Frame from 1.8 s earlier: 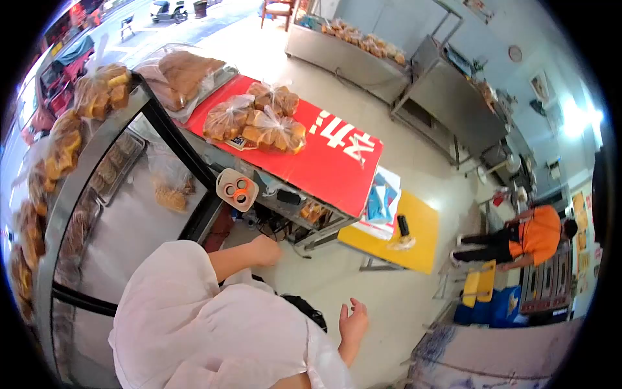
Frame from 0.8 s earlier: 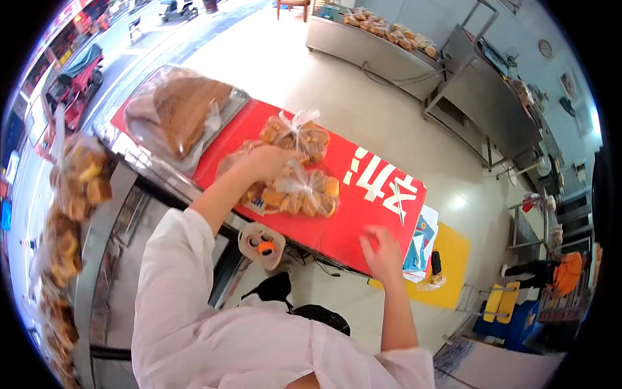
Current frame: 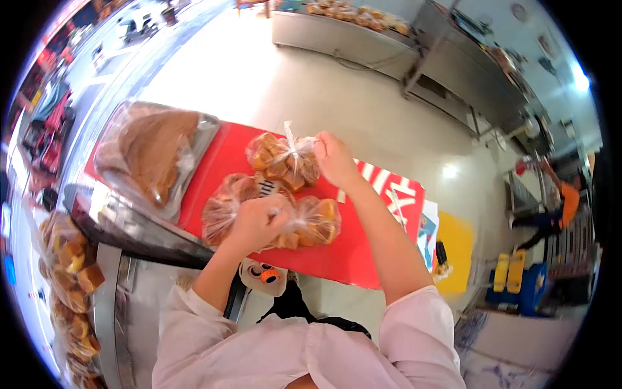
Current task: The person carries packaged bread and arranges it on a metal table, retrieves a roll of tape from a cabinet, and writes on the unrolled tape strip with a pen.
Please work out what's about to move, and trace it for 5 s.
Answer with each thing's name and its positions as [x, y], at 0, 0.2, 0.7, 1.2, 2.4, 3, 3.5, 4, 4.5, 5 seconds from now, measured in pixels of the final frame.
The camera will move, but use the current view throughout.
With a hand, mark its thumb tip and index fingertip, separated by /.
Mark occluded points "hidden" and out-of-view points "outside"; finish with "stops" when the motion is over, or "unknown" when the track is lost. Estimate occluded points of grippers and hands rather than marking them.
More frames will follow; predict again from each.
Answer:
clear bag of bread: [225, 209] [275, 214] [456, 338] [513, 305] [525, 200] [492, 145] [440, 85] [368, 15] outside outside
clear bag of bread: [306, 222] [347, 239] [466, 344] [500, 330] [527, 213] [491, 140] [439, 82] [374, 19] outside outside
clear bag of bread: [284, 159] [384, 173] [477, 366] [515, 337] [527, 192] [483, 122] [425, 67] [361, 6] outside outside
left hand: [286, 213]/[287, 213] [310, 218]/[313, 216] [482, 326]/[476, 328] [513, 330]/[511, 326] [532, 195]/[529, 200] [491, 123]/[488, 130] [428, 60]/[429, 68] [362, 2]/[361, 8] outside outside
right hand: [318, 141]/[317, 144] [428, 198]/[419, 203] [498, 352]/[493, 353] [517, 332]/[515, 332] [537, 203]/[537, 199] [501, 133]/[501, 130] [442, 57]/[439, 56] [426, 70]/[427, 73] [371, 7]/[371, 9] [355, 12]/[357, 15]

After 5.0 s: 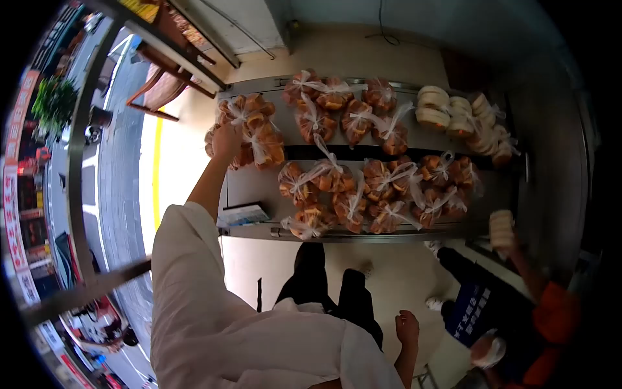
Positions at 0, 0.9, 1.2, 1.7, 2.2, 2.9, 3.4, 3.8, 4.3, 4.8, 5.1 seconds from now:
clear bag of bread: [222, 146] [246, 131] [246, 131] [246, 131] hidden hidden hidden hidden hidden hidden hidden
clear bag of bread: [262, 146] [317, 123] [319, 129] [319, 129] hidden hidden hidden hidden hidden hidden hidden
clear bag of bread: [249, 113] [264, 105] [264, 105] [264, 105] hidden hidden hidden hidden hidden hidden hidden
left hand: [241, 124]/[233, 131] [303, 132]/[301, 119] [293, 299]/[292, 295] [367, 356]/[365, 349] [429, 371]/[428, 365] outside unknown
right hand: [398, 317]/[402, 312] [379, 336]/[388, 329] [373, 364]/[376, 354] outside/[393, 387] outside outside outside outside outside outside outside

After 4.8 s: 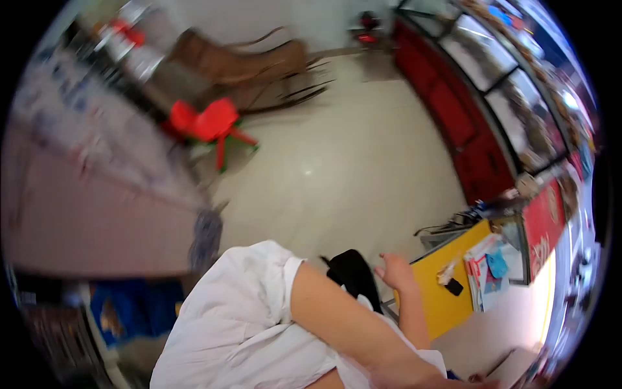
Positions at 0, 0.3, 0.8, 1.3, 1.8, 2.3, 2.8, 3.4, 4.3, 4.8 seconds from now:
black-framed sliding glass door: [525, 122] [525, 122] [525, 122] [525, 122] [523, 123] [509, 96] [509, 88] stops
wrapped stack of round pastries: hidden hidden [536, 136] [536, 136] [536, 136] [536, 136] [536, 136] [536, 138] [520, 124] [509, 127]
wrapped stack of round pastries: hidden hidden hidden hidden hidden hidden hidden [537, 123] [537, 123] [541, 147]
right hand: [378, 269]/[384, 255] [424, 218]/[429, 212] [469, 133]/[475, 130] [522, 139]/[528, 146] [544, 158]/[548, 165] [521, 118]/[528, 123] [512, 104]/[512, 98] [539, 139]/[541, 136] [528, 116]/[523, 116] [541, 148]/[547, 151]

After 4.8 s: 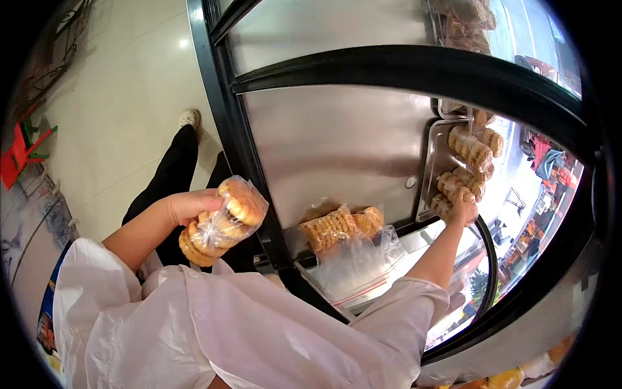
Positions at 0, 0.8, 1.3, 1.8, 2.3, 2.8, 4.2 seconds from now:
wrapped stack of round pastries: [224, 222] [213, 206] [167, 239] [106, 301] [114, 326] [122, 340] [134, 356]
wrapped stack of round pastries: [455, 189] [386, 230] [146, 316] [72, 299] [74, 307] [99, 332] [129, 356]
left hand: [225, 203]/[245, 212] [240, 179]/[245, 207] [198, 258]/[181, 256] [122, 317]/[109, 307] [123, 334]/[117, 330] [129, 346]/[125, 342] [132, 358]/[134, 356]
right hand: [458, 188]/[469, 201] [383, 226]/[404, 232] [142, 299]/[156, 316] [71, 292]/[74, 300] [74, 306]/[71, 308] [99, 331]/[97, 333] [129, 356]/[128, 357]

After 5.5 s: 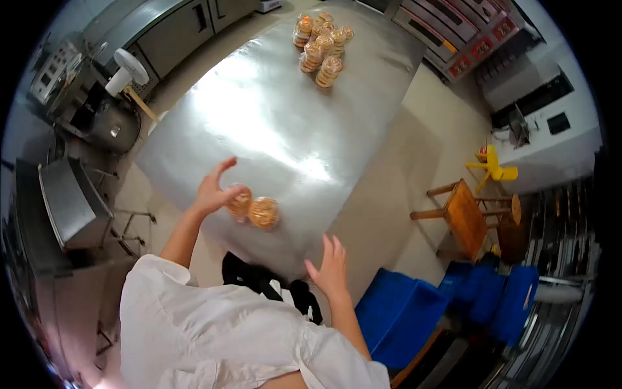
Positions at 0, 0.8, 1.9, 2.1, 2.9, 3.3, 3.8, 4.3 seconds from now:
wrapped stack of round pastries: hidden [378, 22] [332, 6] [334, 3] [385, 1] [386, 13] [391, 7] [390, 7]
wrapped stack of round pastries: [304, 27] [304, 27] [304, 27] [304, 27] [301, 26] [306, 23] [394, 39] [396, 61]
left hand: [248, 200]/[240, 165] [396, 164]/[386, 150] [377, 51]/[364, 50] [378, 48]/[367, 47] [376, 34]/[370, 37] [369, 46]/[369, 45] [371, 34]/[371, 23] [377, 56]/[383, 44]
right hand: [308, 265]/[327, 238] [415, 216]/[417, 201] [325, 19]/[323, 9] [328, 16]/[323, 8] [314, 17]/[301, 8] [321, 14]/[309, 8] [398, 16]/[381, 17] [313, 16]/[305, 17]

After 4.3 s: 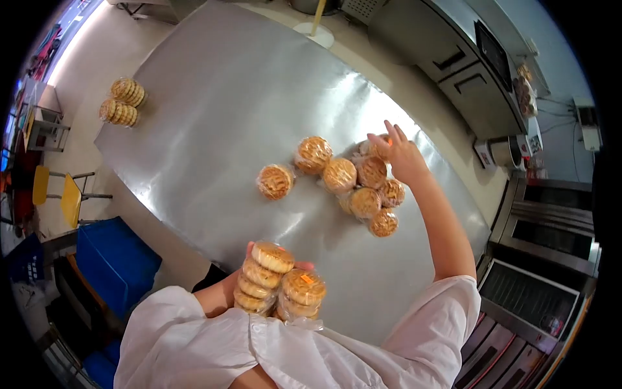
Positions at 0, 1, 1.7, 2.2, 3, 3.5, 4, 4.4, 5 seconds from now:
wrapped stack of round pastries: [300, 296] [15, 239] hidden hidden hidden hidden hidden hidden hidden
wrapped stack of round pastries: [377, 148] hidden [31, 104] [32, 94] [19, 126] hidden hidden hidden hidden

